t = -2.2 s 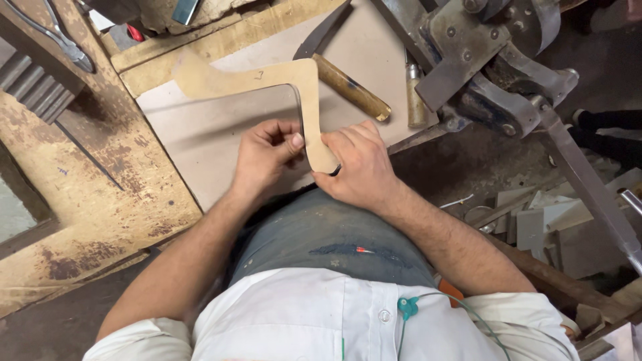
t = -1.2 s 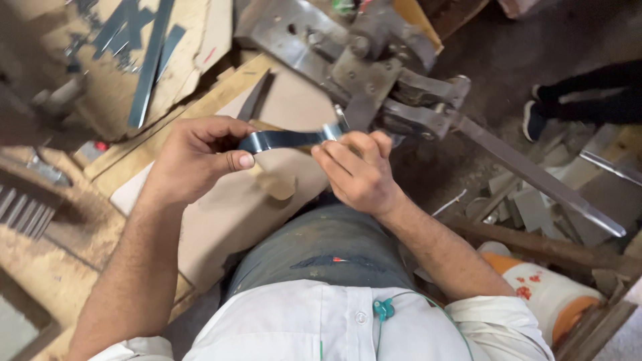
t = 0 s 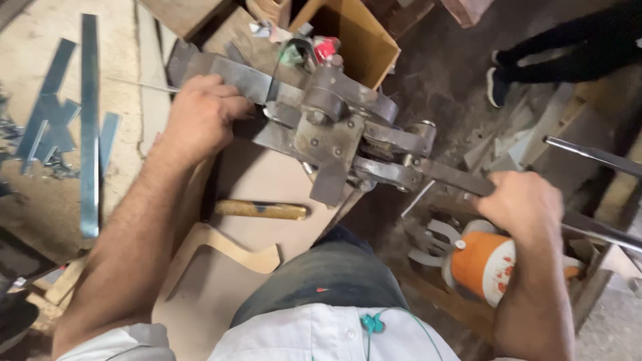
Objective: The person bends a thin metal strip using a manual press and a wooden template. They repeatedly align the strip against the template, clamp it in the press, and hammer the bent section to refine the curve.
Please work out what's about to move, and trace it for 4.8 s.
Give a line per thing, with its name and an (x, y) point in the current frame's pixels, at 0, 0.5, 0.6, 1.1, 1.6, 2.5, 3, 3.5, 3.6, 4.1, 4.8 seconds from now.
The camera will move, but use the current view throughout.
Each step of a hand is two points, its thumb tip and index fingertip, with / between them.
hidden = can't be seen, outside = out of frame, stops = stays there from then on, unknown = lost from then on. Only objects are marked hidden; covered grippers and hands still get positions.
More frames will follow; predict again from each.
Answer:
curved wooden template: (199, 235) (199, 235) (199, 235) (199, 235) (199, 235) (199, 235) (161, 258) (164, 252) (171, 249) (184, 241) (208, 256)
bent metal strip: (271, 85) (265, 88) (264, 88) (260, 87) (256, 94) (190, 258) (181, 258) (187, 248) (192, 246) (197, 243) (219, 273)
long steel press lever: (527, 204) (519, 198) (526, 197) (528, 203) (514, 198) (461, 189) stops
left hand: (228, 114)/(243, 109) (238, 116)/(250, 107) (240, 119)/(249, 106) (247, 118)/(250, 105) (243, 117)/(252, 99) (183, 277)/(182, 272) (209, 269)/(199, 269) (231, 265)/(224, 249) (234, 263)/(226, 249) (236, 267)/(222, 251) (216, 306)/(212, 289)
right hand: (476, 197)/(487, 184) (480, 197)/(484, 187) (485, 200)/(490, 187) (483, 202)/(488, 186) (459, 194)/(473, 184) (253, 275)/(237, 245) (250, 270)/(240, 255) (248, 290)/(238, 268) (251, 292)/(240, 268) (254, 296)/(248, 264) (329, 213)/(337, 192)

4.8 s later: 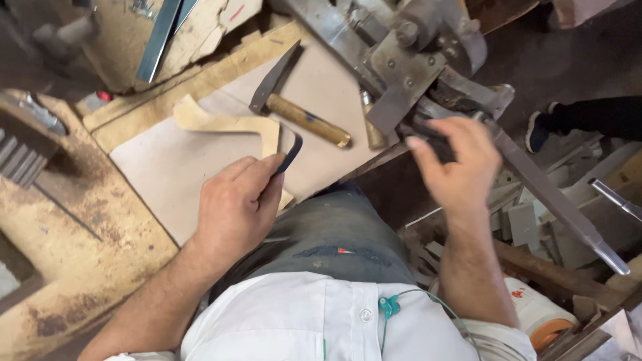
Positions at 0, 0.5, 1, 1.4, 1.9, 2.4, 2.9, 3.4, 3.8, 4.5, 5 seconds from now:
curved wooden template: (256, 124) (256, 124) (256, 124) (256, 124) (256, 124) (256, 124) (256, 124) (273, 127) (272, 124) (272, 122) (283, 115)
bent metal strip: (293, 148) (380, 22) (367, 21) (367, 33) (378, 39) (374, 38) (301, 98) (265, 149) (269, 139) (272, 133) (281, 127)
long steel press lever: (557, 196) (560, 220) (571, 240) (575, 239) (577, 253) (563, 245) (562, 189) stops
left hand: (277, 180)/(281, 161) (352, 48)/(371, 29) (342, 49)/(361, 23) (338, 54)/(362, 30) (342, 58)/(369, 44) (330, 51)/(371, 40) (279, 149)/(316, 129) (271, 172)/(262, 155) (290, 171)/(285, 156) (291, 176)/(280, 144) (297, 172)/(293, 148)
right hand: (410, 144)/(432, 125) (486, 178)/(511, 179) (491, 192)/(515, 194) (508, 205)/(522, 202) (513, 216)/(519, 213) (500, 209)/(511, 208) (449, 165)/(471, 154) (299, 176)/(296, 151) (296, 179)/(294, 156) (295, 203)/(296, 159) (298, 204)/(303, 154)

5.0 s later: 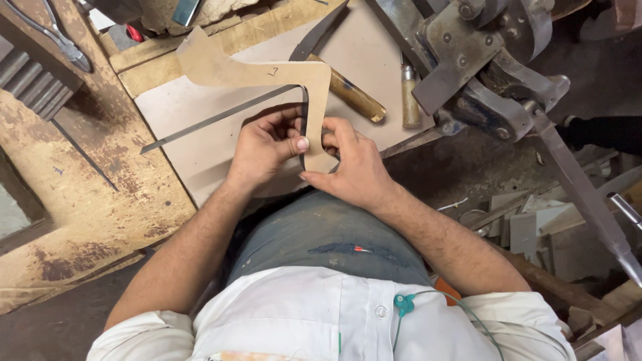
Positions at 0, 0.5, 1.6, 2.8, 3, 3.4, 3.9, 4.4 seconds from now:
curved wooden template: (303, 73) (315, 81) (316, 71) (314, 84) (290, 93) (275, 99) stops
bent metal strip: (298, 87) (305, 96) (310, 84) (233, 75) (275, 42) outside outside outside
long steel press lever: (587, 196) (587, 196) (587, 196) (587, 196) (587, 196) (587, 196) (591, 234) (582, 245)
left hand: (307, 140)/(306, 113) (314, 104)/(309, 93) (312, 140)/(319, 137) (240, 111)/(233, 99) (277, 76)/(270, 66) outside outside outside
right hand: (303, 175)/(318, 121) (312, 180)/(328, 134) (315, 174)/(334, 123) (325, 164)/(333, 132) (321, 155)/(328, 130) (505, 167)/(563, 143) (547, 226)/(586, 225) (522, 214)/(557, 214)

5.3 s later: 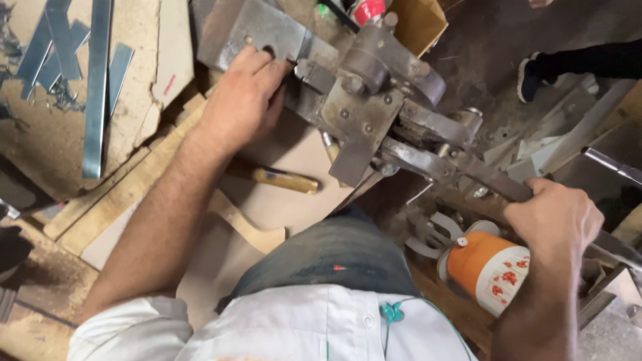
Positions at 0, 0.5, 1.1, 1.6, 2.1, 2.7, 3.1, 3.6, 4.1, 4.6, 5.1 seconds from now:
curved wooden template: (223, 205) (223, 205) (223, 205) (232, 201) (317, 147) (373, 83) (366, 81) (348, 89) (319, 109) (295, 122) (258, 184)
bent metal strip: (298, 58) (296, 59) (240, 70) (203, 147) (199, 139) (331, 113) (332, 113) (325, 115) (302, 116) (283, 130) (240, 157)
wooden-handled hammer: (269, 175) (269, 175) (269, 175) (269, 175) (269, 175) (269, 175) (269, 175) (269, 175) (269, 175) (269, 175) (247, 157)
long steel press lever: (552, 211) (548, 209) (540, 189) stops
left hand: (278, 89)/(285, 68) (283, 83)/(286, 71) (230, 92)/(228, 88) (187, 172)/(204, 158) (181, 202)/(193, 155) (292, 178)/(320, 151) (301, 170)/(314, 149) (302, 179)/(310, 161) (311, 186)/(311, 161) (302, 191)/(297, 171) (242, 204)/(240, 188)
right hand: (517, 208)/(525, 183) (490, 197)/(521, 194) (425, 176)/(454, 159) (269, 239)/(269, 213) (349, 221)/(348, 188) (336, 162)/(344, 132) (320, 175)/(338, 147) (299, 209)/(330, 158) (306, 213)/(316, 179) (302, 224)/(304, 187) (299, 184)/(297, 158)

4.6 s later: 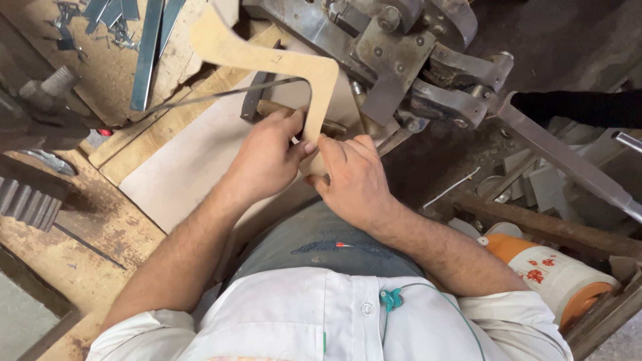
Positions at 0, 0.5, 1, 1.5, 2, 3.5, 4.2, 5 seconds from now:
curved wooden template: (311, 67) (280, 155) stops
bent metal strip: (299, 79) (253, 107) (280, 133) (373, 132) (489, 129) (495, 123) (488, 130) (239, 134)
wooden-handled hammer: (279, 110) (262, 102) (293, 164) (414, 213) (526, 234) (574, 139) (541, 145) (342, 171)
left hand: (313, 146)/(309, 125) (252, 156)/(251, 140) (260, 179)/(258, 167) (351, 176)/(338, 163) (485, 142)/(477, 142) (490, 141)/(491, 129) (491, 136)/(485, 137) (232, 181)/(230, 157)
right hand: (311, 181)/(315, 141) (311, 142)/(311, 113) (304, 188)/(293, 167) (404, 218)/(406, 199) (485, 241)/(529, 231) (535, 182)/(585, 140) (522, 197)/(558, 150) (372, 199)/(355, 159)

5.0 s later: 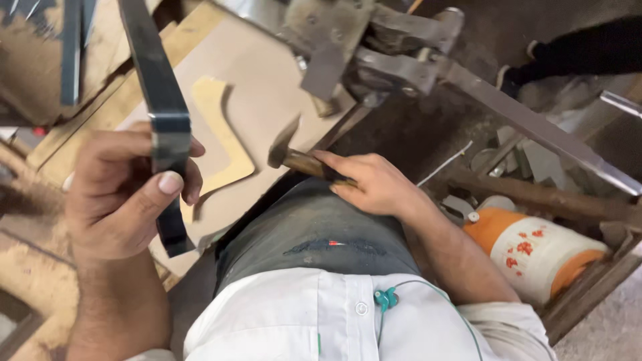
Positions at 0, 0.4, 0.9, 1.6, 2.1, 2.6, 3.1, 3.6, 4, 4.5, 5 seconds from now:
curved wooden template: (235, 160) (235, 160) (243, 150) (236, 139) (246, 133) (259, 134) (277, 130) (287, 133) (286, 129) (263, 142) (263, 142)
bent metal strip: (171, 125) (188, 179) (199, 176) (237, 147) (244, 143) (255, 144) (270, 141) (277, 144) (274, 141) (234, 161) (220, 168)
wooden-handled hammer: (306, 163) (291, 125) (285, 109) (285, 109) (285, 109) (285, 109) (285, 109) (285, 109) (285, 109) (284, 115) (285, 132)
left hand: (166, 176)/(160, 150) (171, 216)/(183, 200) (189, 202)/(193, 190) (250, 227)/(226, 186) (241, 224)/(232, 176) (257, 226)/(240, 174) (259, 224)/(256, 176) (265, 223)/(264, 177) (263, 225)/(261, 174) (253, 184)/(243, 170) (217, 190)/(212, 179)
right hand: (339, 191)/(319, 150) (306, 152)/(300, 119) (268, 170)/(247, 164) (264, 164)/(247, 130) (260, 168)/(254, 125) (270, 151)/(267, 133) (288, 137)/(285, 128) (270, 161)/(286, 132) (292, 157)/(287, 126) (289, 146)/(284, 118) (297, 159)/(282, 127)

